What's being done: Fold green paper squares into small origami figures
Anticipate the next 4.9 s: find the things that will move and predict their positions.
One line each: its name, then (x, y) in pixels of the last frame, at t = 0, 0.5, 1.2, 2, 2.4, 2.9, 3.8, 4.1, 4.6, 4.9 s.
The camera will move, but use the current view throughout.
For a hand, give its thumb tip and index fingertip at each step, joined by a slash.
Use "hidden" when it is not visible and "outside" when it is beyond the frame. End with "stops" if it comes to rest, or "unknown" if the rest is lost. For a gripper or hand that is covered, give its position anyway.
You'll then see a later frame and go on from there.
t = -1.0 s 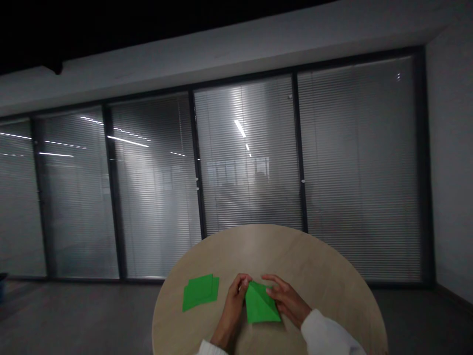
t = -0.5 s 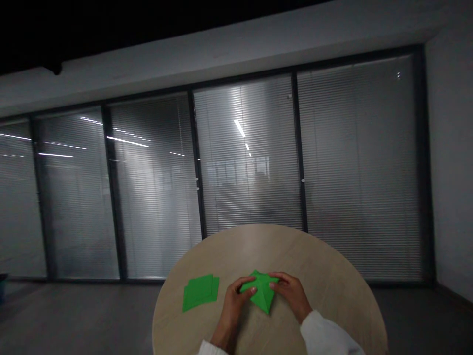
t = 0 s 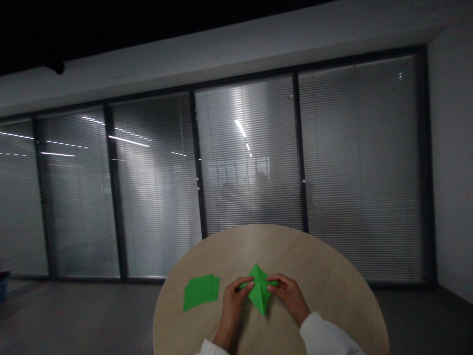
creased green origami paper: (259, 288) (260, 290) (265, 296) (262, 295) (263, 295) (262, 293) (267, 295) (271, 294) (273, 306) (270, 305)
left hand: (254, 284)/(254, 280) (255, 281)/(255, 284) (264, 286)/(262, 292) (265, 297)/(260, 284) (265, 295)/(264, 294) (264, 294)/(265, 294) (267, 299)/(269, 303) (266, 291)/(266, 289) (271, 297)/(268, 302) (269, 295)/(265, 307)
right hand: (267, 287)/(267, 282) (266, 283)/(267, 284) (265, 285)/(267, 291) (263, 290)/(262, 290) (265, 288)/(264, 291) (265, 288)/(265, 292) (268, 284)/(270, 289) (269, 282)/(272, 287) (266, 290)/(269, 296) (265, 291)/(268, 298)

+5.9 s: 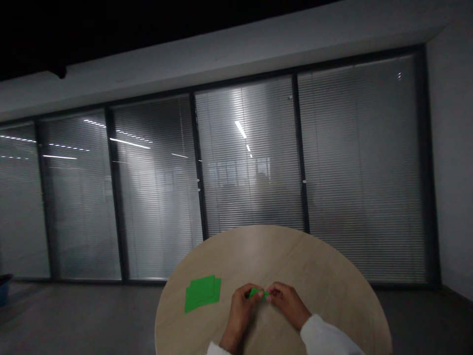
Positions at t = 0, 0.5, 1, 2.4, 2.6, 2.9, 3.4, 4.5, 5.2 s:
creased green origami paper: (258, 293) (264, 289) (263, 288) (263, 299) (270, 310) (271, 306) (274, 306) (267, 292) (269, 288)
left hand: (265, 293)/(264, 290) (263, 288)/(263, 286) (261, 288)/(263, 287) (268, 295)/(265, 308) (273, 301)/(268, 316) (277, 307)/(273, 321) (270, 299)/(270, 308) (263, 288)/(269, 300) (268, 295)/(274, 293)
right hand: (268, 298)/(267, 298) (270, 285)/(270, 294) (268, 288)/(266, 284) (268, 296)/(269, 304) (266, 297)/(266, 299) (268, 291)/(270, 298) stops

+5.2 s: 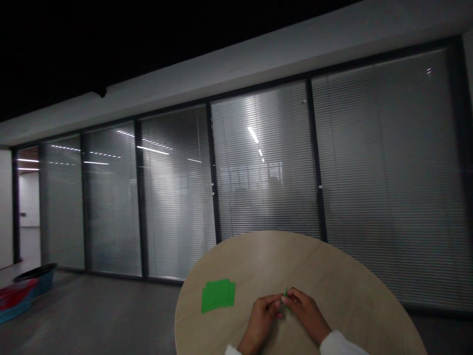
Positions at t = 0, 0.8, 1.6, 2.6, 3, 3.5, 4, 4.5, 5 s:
creased green origami paper: (285, 295) (285, 308) (279, 304) (281, 305) (283, 306) (284, 309) (290, 318) (281, 305) (275, 298)
left hand: (284, 302)/(290, 301) (282, 309)/(279, 305) (282, 307)/(276, 287) (282, 310)/(278, 293) (283, 310)/(278, 294) (283, 313)/(279, 299) (288, 313)/(283, 319) (283, 303)/(279, 311) (280, 299)/(278, 307)
right hand: (283, 298)/(286, 305) (284, 299)/(286, 308) (283, 300)/(281, 302) (284, 296)/(284, 302) (285, 294)/(287, 301) (284, 297)/(287, 305) (284, 302)/(287, 311) stops

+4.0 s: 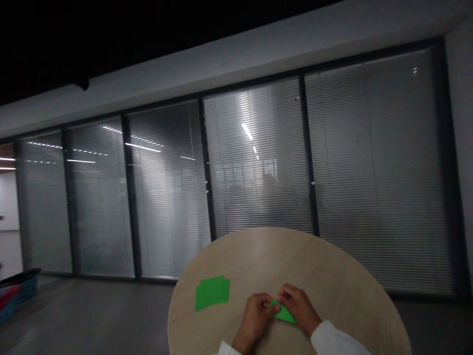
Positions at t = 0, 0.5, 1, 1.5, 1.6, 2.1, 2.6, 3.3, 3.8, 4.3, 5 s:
creased green origami paper: (282, 312) (274, 300) (268, 293) (274, 295) (278, 302) (284, 307) (277, 305) (272, 292) (272, 287) (274, 290) (270, 299)
left hand: (281, 306)/(276, 313) (276, 298)/(273, 305) (273, 294)/(271, 301) (272, 294)/(272, 305) (275, 298)/(275, 308) (278, 300)/(278, 310) (277, 294)/(274, 306) (268, 287)/(269, 297) (266, 287)/(269, 290) (269, 290)/(270, 281) (270, 293)/(270, 287)
right hand: (277, 296)/(280, 305) (277, 297)/(280, 306) (278, 296)/(281, 308) (277, 295)/(276, 297) (276, 294)/(277, 300) (279, 290)/(280, 299) (276, 293)/(277, 300) (279, 291)/(280, 297) (283, 284)/(281, 288) (282, 286)/(279, 290) (275, 298)/(275, 292)

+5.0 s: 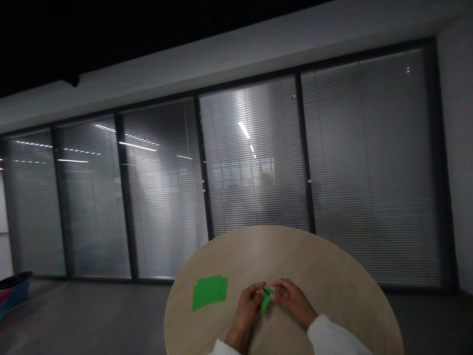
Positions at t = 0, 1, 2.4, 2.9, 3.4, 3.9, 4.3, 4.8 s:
creased green origami paper: (267, 297) (273, 290) (271, 296) (271, 297) (276, 315) (273, 311) (269, 300) (268, 295)
left hand: (267, 291)/(266, 285) (265, 286)/(263, 277) (266, 289)/(271, 289) (267, 289)/(271, 291) (281, 314)/(278, 303) (273, 299)/(273, 302) (264, 286)/(265, 291) (262, 285)/(266, 286)
right hand: (272, 295)/(271, 289) (276, 282)/(276, 290) (275, 289)/(273, 286) (276, 287)/(273, 281) (275, 296)/(268, 283) (275, 299)/(271, 276) (275, 294)/(275, 285) (276, 290)/(272, 274)

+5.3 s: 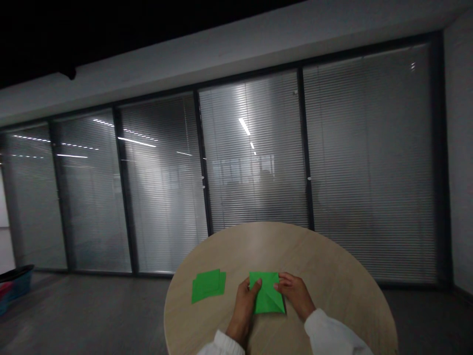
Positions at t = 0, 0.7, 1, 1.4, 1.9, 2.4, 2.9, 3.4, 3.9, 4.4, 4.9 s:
creased green origami paper: (268, 292) (262, 294) (262, 296) (265, 297) (264, 300) (266, 304) (266, 307) stops
left hand: (264, 279)/(265, 281) (252, 274)/(255, 280) (262, 279)/(261, 285) (267, 284)/(261, 289) (266, 283)/(259, 290) (268, 286)/(261, 292) (266, 281)/(259, 292) (264, 279)/(259, 293) (259, 275)/(259, 291) (266, 284)/(257, 296) (271, 294)/(259, 297)
right hand: (273, 284)/(271, 279) (276, 291)/(262, 284) (274, 292)/(263, 289) (267, 291)/(272, 296) (267, 297)/(271, 297) (267, 300)/(273, 302) (267, 303)/(273, 304) (267, 305)/(274, 305) (268, 307)/(274, 307) (268, 307)/(274, 307) (267, 303)/(274, 305)

